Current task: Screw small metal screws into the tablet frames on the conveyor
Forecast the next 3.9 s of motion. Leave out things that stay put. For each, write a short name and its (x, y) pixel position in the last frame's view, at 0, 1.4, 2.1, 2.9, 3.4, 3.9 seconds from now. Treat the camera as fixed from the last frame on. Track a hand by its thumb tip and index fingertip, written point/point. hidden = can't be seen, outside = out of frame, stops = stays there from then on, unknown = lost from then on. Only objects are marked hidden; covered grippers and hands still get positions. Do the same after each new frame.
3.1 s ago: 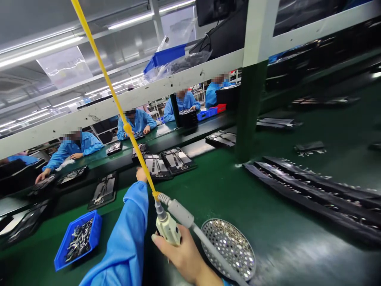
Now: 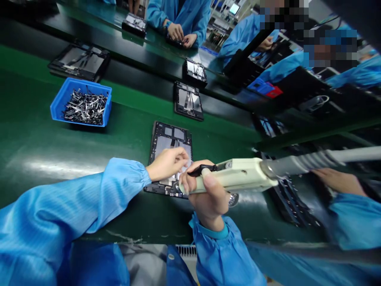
cream electric screwdriver: (232, 176) (288, 168) (287, 159) (182, 86) (180, 87) (279, 113)
left hand: (187, 161)/(188, 160) (169, 125)/(163, 124) (156, 121)/(157, 123) (156, 123)/(159, 126) (155, 122)/(157, 127) (159, 120)/(160, 117)
right hand: (206, 172)/(192, 174) (268, 155)/(251, 166) (276, 148)/(249, 148) (169, 75)/(165, 88) (165, 78)/(163, 92) (263, 98)/(228, 109)

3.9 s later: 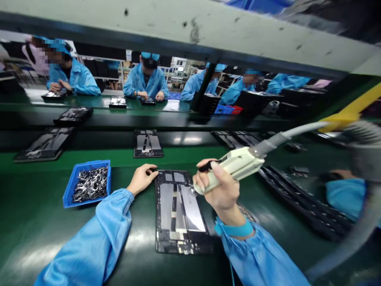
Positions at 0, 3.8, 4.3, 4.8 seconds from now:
cream electric screwdriver: (231, 168) (279, 197) (294, 213) (214, 250)
right hand: (215, 162)/(201, 166) (254, 187)/(249, 195) (262, 206)/(243, 204) (196, 258)/(183, 249)

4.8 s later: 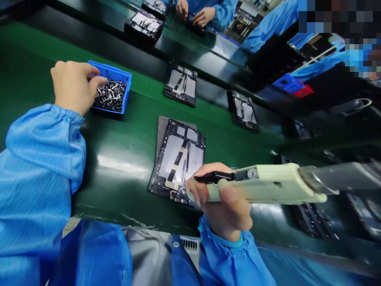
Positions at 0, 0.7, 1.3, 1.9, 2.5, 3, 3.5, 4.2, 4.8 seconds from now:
cream electric screwdriver: (256, 184) (293, 209) (371, 189) (327, 175) (317, 169) (323, 183) (299, 179) (216, 81) (205, 76)
left hand: (106, 76)/(98, 73) (189, 152)/(197, 154) (194, 153)/(184, 154) (197, 152)/(167, 152) (180, 139)/(178, 135) (171, 113)/(166, 115) (168, 117)/(169, 119) stops
right hand: (223, 183)/(200, 175) (245, 201)/(213, 185) (354, 167)/(304, 164) (309, 156)/(284, 170) (301, 155)/(278, 164) (322, 167)/(292, 167) (310, 161)/(282, 163) (202, 68)/(191, 82) (189, 67)/(182, 83)

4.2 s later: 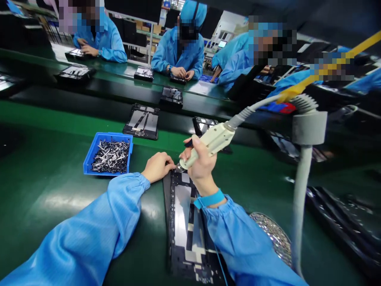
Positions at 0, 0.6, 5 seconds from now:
cream electric screwdriver: (208, 144) (198, 139) outside
open black tablet frame: (142, 121) (142, 121) (202, 210)
left hand: (172, 166)/(172, 168) (171, 166)/(172, 167) (198, 196)/(178, 178)
right hand: (193, 136)/(186, 143) (182, 134)/(179, 143) (356, 215)/(329, 222)

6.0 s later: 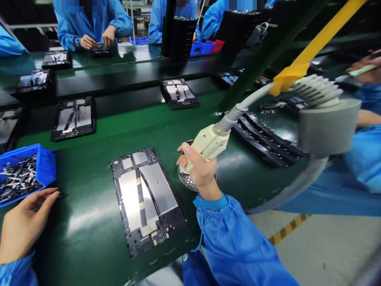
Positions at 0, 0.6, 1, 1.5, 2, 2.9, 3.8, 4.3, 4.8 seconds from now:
cream electric screwdriver: (207, 146) (177, 222) (140, 256) (151, 260) (183, 202) (214, 146) (208, 162) (160, 148) (100, 134)
small black and silver flex part: (62, 195) (35, 229) (42, 234) (49, 231) (42, 231) (114, 164) (105, 167) (112, 165) hidden
left hand: (55, 193)/(54, 193) (61, 194)/(62, 198) (76, 201)/(78, 199) (80, 200)/(83, 197) (72, 200)/(81, 191) (110, 163)/(105, 159) (116, 163)/(117, 166) (119, 162)/(122, 163) (119, 162)/(124, 162)
right hand: (181, 144)/(184, 150) (166, 226)/(157, 209) (140, 271)/(131, 249) (149, 283)/(139, 256) unknown

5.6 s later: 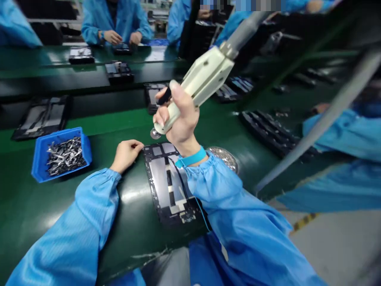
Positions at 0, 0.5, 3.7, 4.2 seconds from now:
cream electric screwdriver: (195, 87) (278, 118) (243, 130) (242, 130)
left hand: (142, 145)/(143, 147) (144, 168)/(137, 174) unknown
right hand: (163, 86)/(156, 103) (249, 118)/(233, 144) (225, 127)/(222, 142) (221, 129)/(222, 146)

